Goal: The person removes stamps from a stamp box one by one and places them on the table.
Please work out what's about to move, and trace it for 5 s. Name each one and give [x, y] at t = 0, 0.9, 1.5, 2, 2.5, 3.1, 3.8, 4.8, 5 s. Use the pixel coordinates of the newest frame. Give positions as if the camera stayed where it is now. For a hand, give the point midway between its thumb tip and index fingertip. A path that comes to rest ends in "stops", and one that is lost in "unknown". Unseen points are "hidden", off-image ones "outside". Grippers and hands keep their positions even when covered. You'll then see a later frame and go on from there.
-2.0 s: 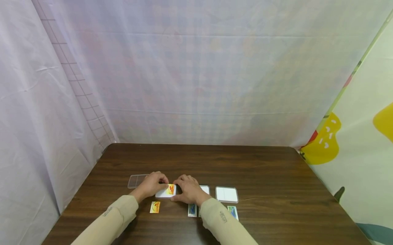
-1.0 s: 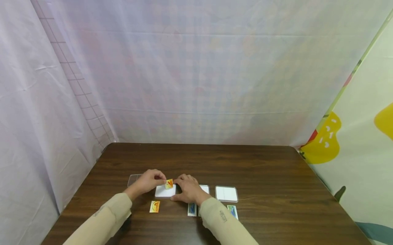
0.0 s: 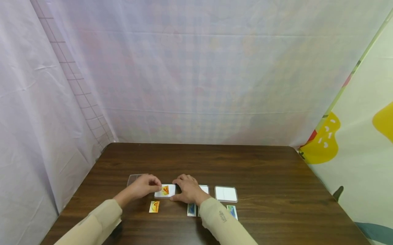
orange and yellow stamp: [165, 191] [164, 204] stops
left hand: [168, 186] [167, 199] [168, 199] [168, 198] [167, 193] [160, 187] [146, 180] [142, 179] [142, 179]

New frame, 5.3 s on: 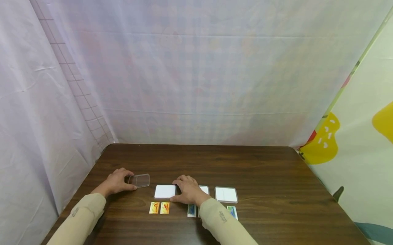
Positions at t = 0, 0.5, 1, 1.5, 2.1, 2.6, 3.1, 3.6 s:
clear plastic stamp box lid: [139, 180] [142, 178] [152, 178] [161, 181] [163, 185] [165, 190] stops
left hand: [142, 180] [145, 178] [155, 178] [164, 181] [166, 184] [166, 187] stops
right hand: [178, 188] [178, 186] [179, 180] [178, 179] [177, 183] [179, 187] stops

